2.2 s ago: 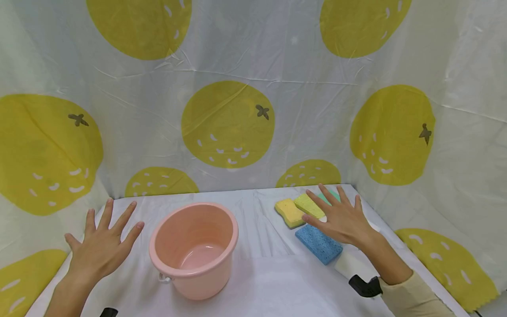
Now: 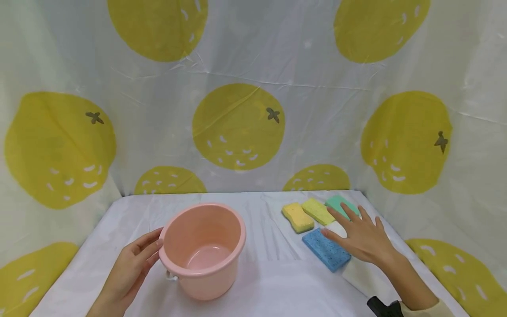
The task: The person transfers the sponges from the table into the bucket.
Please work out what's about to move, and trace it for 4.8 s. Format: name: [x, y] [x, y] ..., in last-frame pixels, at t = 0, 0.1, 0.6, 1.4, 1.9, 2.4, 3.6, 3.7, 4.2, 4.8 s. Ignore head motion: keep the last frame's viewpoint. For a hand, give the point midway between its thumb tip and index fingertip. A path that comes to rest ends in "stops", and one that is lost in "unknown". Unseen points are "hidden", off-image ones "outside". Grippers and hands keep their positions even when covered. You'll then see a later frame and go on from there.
white rectangular sponge: [365, 279] [365, 279] [365, 279] [364, 278] [367, 274] [359, 248] [322, 219] [313, 216] [274, 202] [239, 204]
right hand: [333, 221] [334, 222] [351, 244] [365, 281] [372, 277] [363, 252] [323, 221] [314, 218] [275, 206] [240, 208]

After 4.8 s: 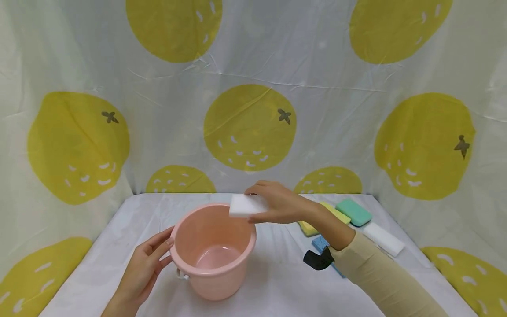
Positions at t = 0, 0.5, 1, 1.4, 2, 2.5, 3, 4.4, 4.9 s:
white rectangular sponge: [250, 206] [229, 206] [213, 212] [217, 245] [218, 259] stops
right hand: [251, 210] [230, 210] [216, 215] [215, 215] [225, 211] [245, 207] [259, 204] [304, 209] [316, 215]

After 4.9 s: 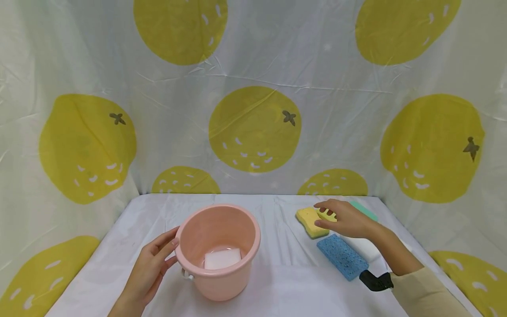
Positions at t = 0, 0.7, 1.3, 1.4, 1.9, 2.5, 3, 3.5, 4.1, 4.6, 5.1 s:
blue sponge: [342, 257] [342, 257] [342, 257] [342, 257] [342, 257] [341, 257] [341, 257] [338, 255] [337, 243] [330, 233] [321, 221]
right hand: [320, 217] [333, 227] [339, 239] [339, 240] [338, 247] [339, 249] [338, 248] [335, 246] [332, 235] [324, 225] [315, 214]

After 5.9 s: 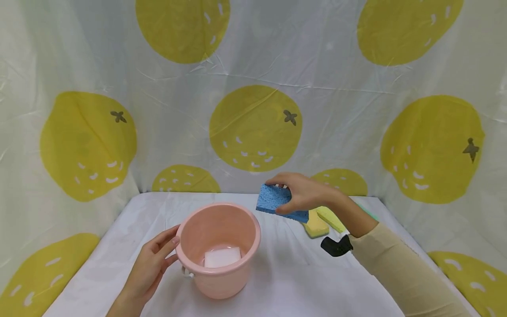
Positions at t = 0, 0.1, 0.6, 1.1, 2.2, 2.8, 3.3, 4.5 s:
blue sponge: [283, 203] [276, 203] [245, 206] [223, 213] [221, 258] stops
right hand: [275, 198] [268, 199] [236, 203] [214, 211] [217, 214] [236, 210] [253, 205] [298, 200]

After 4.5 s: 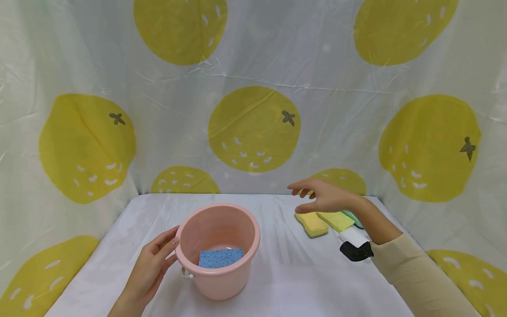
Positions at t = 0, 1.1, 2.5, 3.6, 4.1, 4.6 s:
right hand: [297, 200] [353, 208] [373, 219] [391, 234] stops

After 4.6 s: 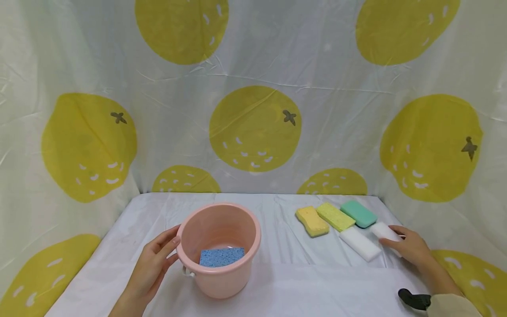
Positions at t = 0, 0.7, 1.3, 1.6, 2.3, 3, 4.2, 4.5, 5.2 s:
white rectangular sponge: [391, 239] [381, 225] [360, 214] [353, 211] [337, 210] [321, 210] [286, 218] [278, 220] [254, 225]
right hand: [393, 234] [383, 224] [360, 213] [351, 210] [336, 208] [319, 210] [283, 219] [274, 222] [251, 227]

